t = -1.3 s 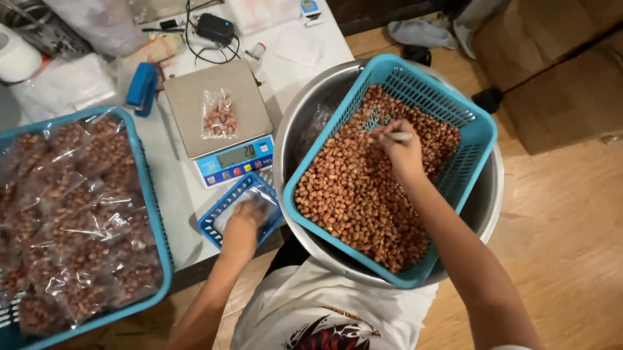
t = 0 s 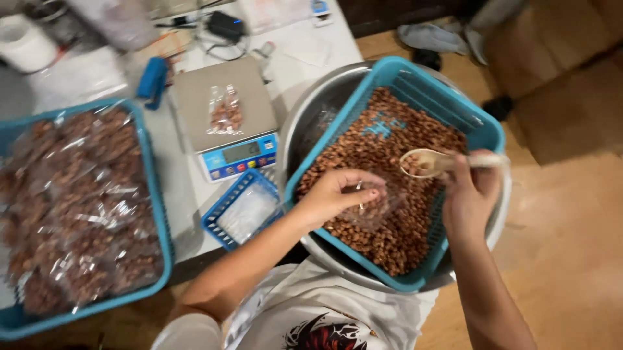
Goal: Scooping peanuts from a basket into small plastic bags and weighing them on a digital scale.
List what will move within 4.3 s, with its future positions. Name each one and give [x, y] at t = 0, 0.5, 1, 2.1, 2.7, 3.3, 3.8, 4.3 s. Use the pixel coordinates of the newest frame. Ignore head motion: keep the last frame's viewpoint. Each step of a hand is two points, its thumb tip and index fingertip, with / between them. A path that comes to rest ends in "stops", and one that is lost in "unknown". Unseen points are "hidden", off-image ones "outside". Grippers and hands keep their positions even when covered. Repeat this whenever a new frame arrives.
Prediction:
cream plastic spoon: [443, 162] [419, 183] [406, 174] [393, 195] [391, 194] [371, 200] [366, 205] [385, 199]
small clear plastic peanut bag: [370, 203] [224, 109] [313, 179] [240, 131] [250, 125] [351, 244] [351, 250] [64, 175]
left hand: [377, 192]/[381, 180] [214, 94]/[212, 91] [293, 155]/[294, 161] [235, 122]/[248, 132] [241, 111]/[238, 110] [353, 234]/[364, 212] [356, 223]/[370, 226] [64, 167]/[78, 153]
right hand: [457, 160]/[471, 159] [429, 174]/[439, 174] [415, 167]/[427, 169] [405, 192]/[416, 197] [402, 193]/[412, 197] [377, 195]/[390, 195] [371, 202]/[383, 199] [390, 201]/[405, 199]

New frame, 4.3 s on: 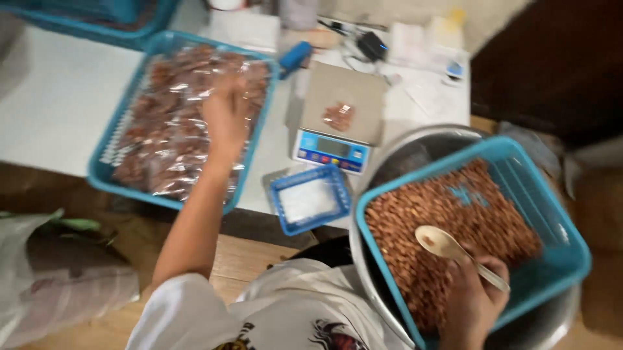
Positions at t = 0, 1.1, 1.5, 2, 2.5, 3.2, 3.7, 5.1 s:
cream plastic spoon: [456, 254] [486, 257] [551, 266] [519, 266] [478, 258] [488, 267] [507, 255] [464, 242]
small clear plastic peanut bag: hidden [333, 188] [450, 249] [432, 294] [443, 278] [453, 249] [457, 251] [416, 252]
left hand: [245, 84]/[252, 80] [340, 177]/[339, 175] [450, 253]/[458, 239] [453, 276]/[480, 256] [429, 280]/[437, 282] [448, 237]/[450, 231] [453, 244]/[458, 224] [427, 232]/[433, 229]
right hand: [460, 258]/[477, 264] [480, 251]/[490, 254] [571, 266]/[586, 270] [530, 266]/[537, 265] [472, 258]/[485, 247] [503, 262]/[505, 263] [511, 250]/[516, 253] [479, 245]/[486, 249]

